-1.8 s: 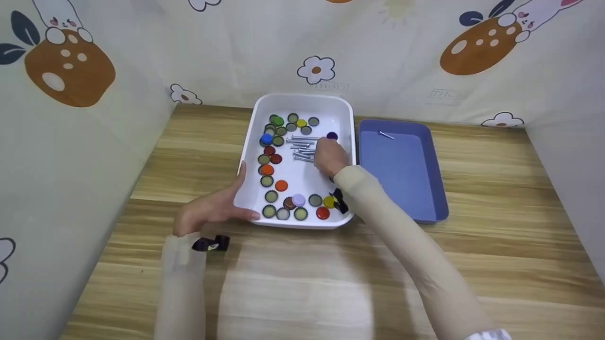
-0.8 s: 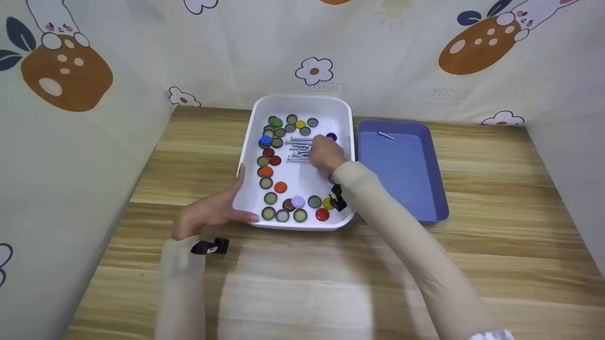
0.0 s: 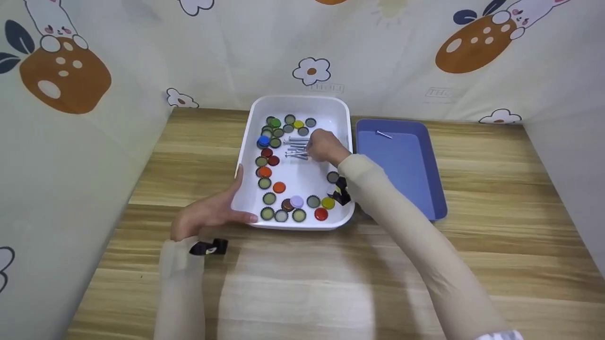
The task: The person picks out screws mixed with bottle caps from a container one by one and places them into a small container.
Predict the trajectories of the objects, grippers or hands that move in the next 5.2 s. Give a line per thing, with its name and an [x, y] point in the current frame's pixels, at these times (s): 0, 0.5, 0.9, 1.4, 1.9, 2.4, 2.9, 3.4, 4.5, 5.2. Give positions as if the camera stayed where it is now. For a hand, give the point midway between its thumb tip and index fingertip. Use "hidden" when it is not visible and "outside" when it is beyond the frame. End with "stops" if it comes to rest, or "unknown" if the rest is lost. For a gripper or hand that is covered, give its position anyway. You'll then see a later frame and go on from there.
long silver screw: [297, 155] [302, 152] [307, 154] [313, 147] [326, 138] [336, 134] [347, 132] [359, 132] [375, 136] [376, 138]
right hand: [307, 154] [312, 152] [315, 154] [321, 148] [335, 138] [345, 134] [357, 134] [367, 134] [385, 139] [385, 140]

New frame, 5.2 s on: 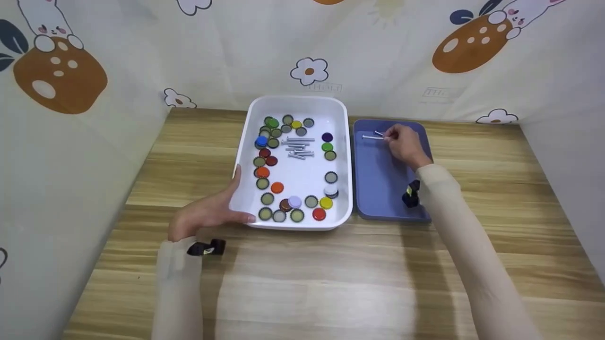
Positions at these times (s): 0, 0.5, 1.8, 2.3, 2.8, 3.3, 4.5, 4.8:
right hand: [383, 140] [384, 141] [388, 143] [389, 143] [390, 142] [390, 141] [376, 140] [370, 139]

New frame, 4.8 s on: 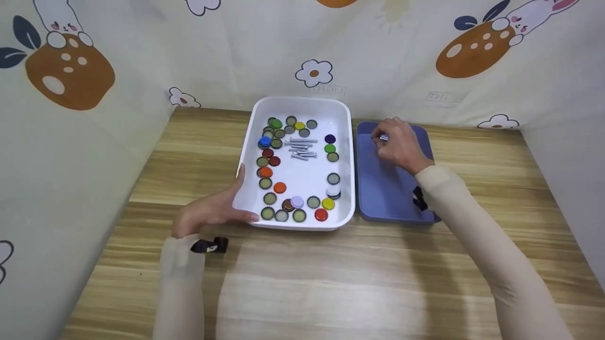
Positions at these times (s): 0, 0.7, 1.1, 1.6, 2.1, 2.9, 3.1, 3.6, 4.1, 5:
right hand: [372, 142] [359, 141] [348, 140] [336, 140] [328, 142] [316, 145] [313, 144] [312, 148] stops

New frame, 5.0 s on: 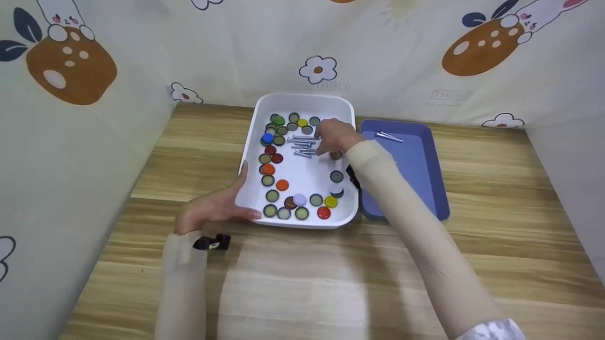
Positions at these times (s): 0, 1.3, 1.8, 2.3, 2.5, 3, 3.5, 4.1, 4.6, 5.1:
silver screw: [310, 153] [309, 153] [310, 152] [311, 150] [312, 149] [316, 141] [322, 133] [338, 127] [353, 125] [359, 128]
right hand: [313, 148] [317, 150] [317, 146] [318, 142] [319, 141] [324, 138] [326, 135] [340, 130] [355, 130] [361, 133]

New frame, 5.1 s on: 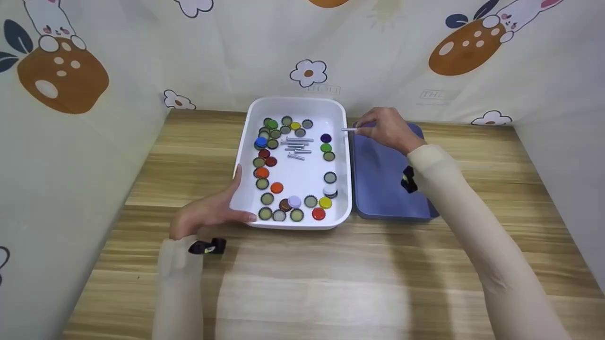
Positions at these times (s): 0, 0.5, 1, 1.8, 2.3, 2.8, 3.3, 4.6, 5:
silver screw: [351, 129] [358, 133] [365, 139] [374, 144] [379, 145] stops
right hand: [353, 134] [360, 138] [367, 143] [377, 148] [382, 148] [382, 148] [384, 149] [374, 141] [370, 138]

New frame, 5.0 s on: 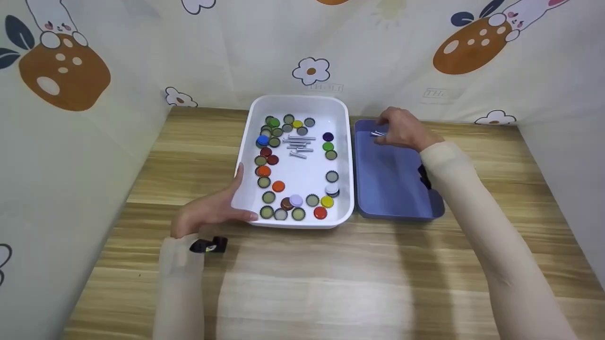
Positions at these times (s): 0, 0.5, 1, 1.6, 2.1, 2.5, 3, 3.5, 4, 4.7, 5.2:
right hand: [373, 137] [365, 131] [350, 128] [336, 132] [326, 138] [322, 141] [311, 146] [305, 151] [304, 153] [298, 153] [296, 153]

